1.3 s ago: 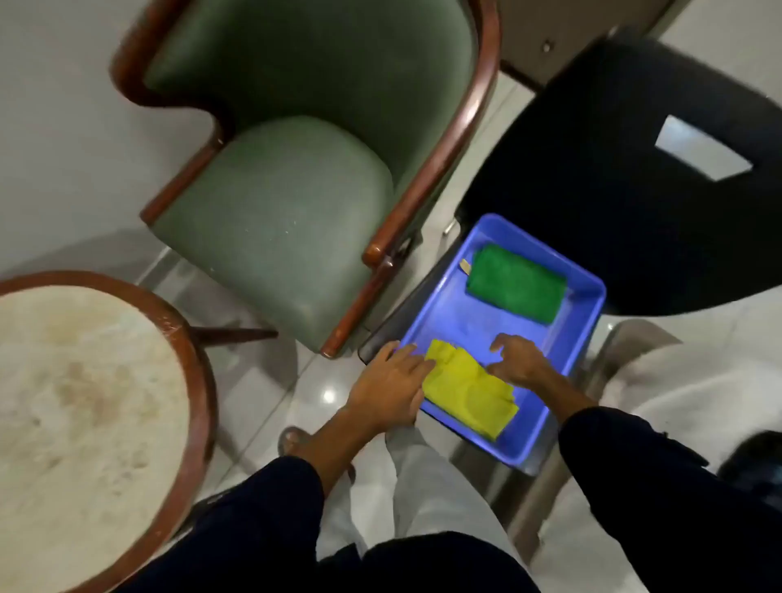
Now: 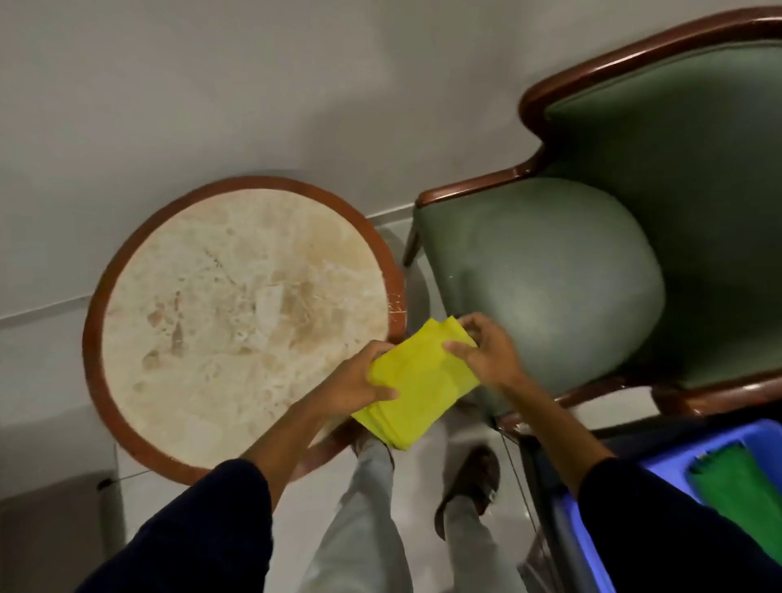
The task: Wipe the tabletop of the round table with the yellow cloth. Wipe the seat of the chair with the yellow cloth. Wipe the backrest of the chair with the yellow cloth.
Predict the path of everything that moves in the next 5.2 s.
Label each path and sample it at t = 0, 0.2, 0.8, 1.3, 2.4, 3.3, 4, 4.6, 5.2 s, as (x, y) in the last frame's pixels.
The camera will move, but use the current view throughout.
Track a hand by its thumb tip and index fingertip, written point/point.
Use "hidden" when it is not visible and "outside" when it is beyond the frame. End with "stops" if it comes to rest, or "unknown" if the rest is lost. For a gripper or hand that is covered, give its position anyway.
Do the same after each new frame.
yellow cloth: (415, 381) (365, 340) (334, 228) (373, 271) (488, 334) (637, 301) (481, 334) (516, 326) (607, 318)
left hand: (399, 392)/(393, 350) (315, 317)/(309, 297) (272, 308)/(260, 290) (268, 310)/(244, 294) (495, 318)/(483, 328) (407, 263)/(389, 237) (403, 259)/(390, 240) (467, 287)/(459, 259) (580, 328)/(589, 322)
right hand: (445, 339)/(454, 323) (374, 321)/(408, 304) (301, 246)/(322, 221) (353, 282)/(363, 254) (509, 333)/(514, 306) (620, 281)/(655, 292) (461, 363)/(456, 334) (481, 353)/(496, 325) (632, 333)/(657, 317)

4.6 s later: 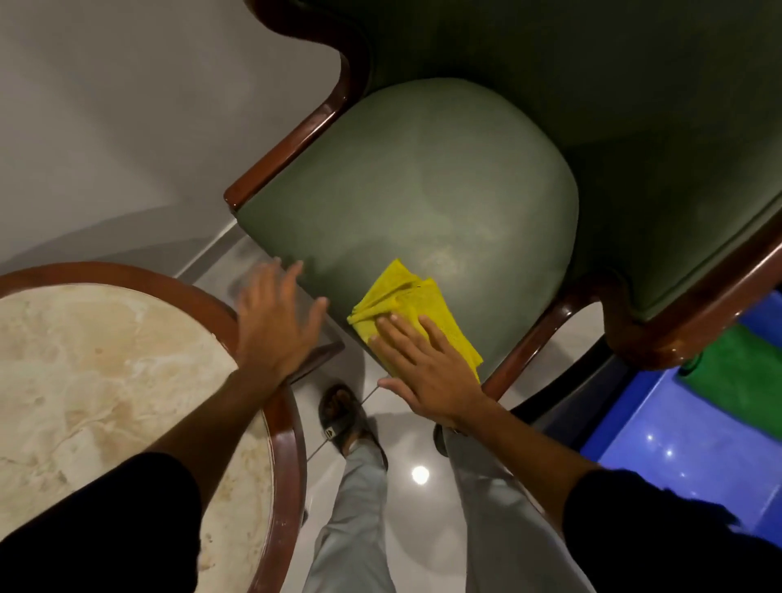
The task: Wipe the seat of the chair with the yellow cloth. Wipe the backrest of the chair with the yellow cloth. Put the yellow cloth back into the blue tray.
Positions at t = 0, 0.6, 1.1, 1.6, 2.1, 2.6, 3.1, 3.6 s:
yellow cloth: (413, 322) (484, 296) outside outside outside outside outside outside
left hand: (330, 300)/(306, 264) (485, 296)/(493, 282) outside outside outside outside outside outside
right hand: (392, 371)/(394, 324) (549, 287)/(572, 249) outside outside outside outside outside outside

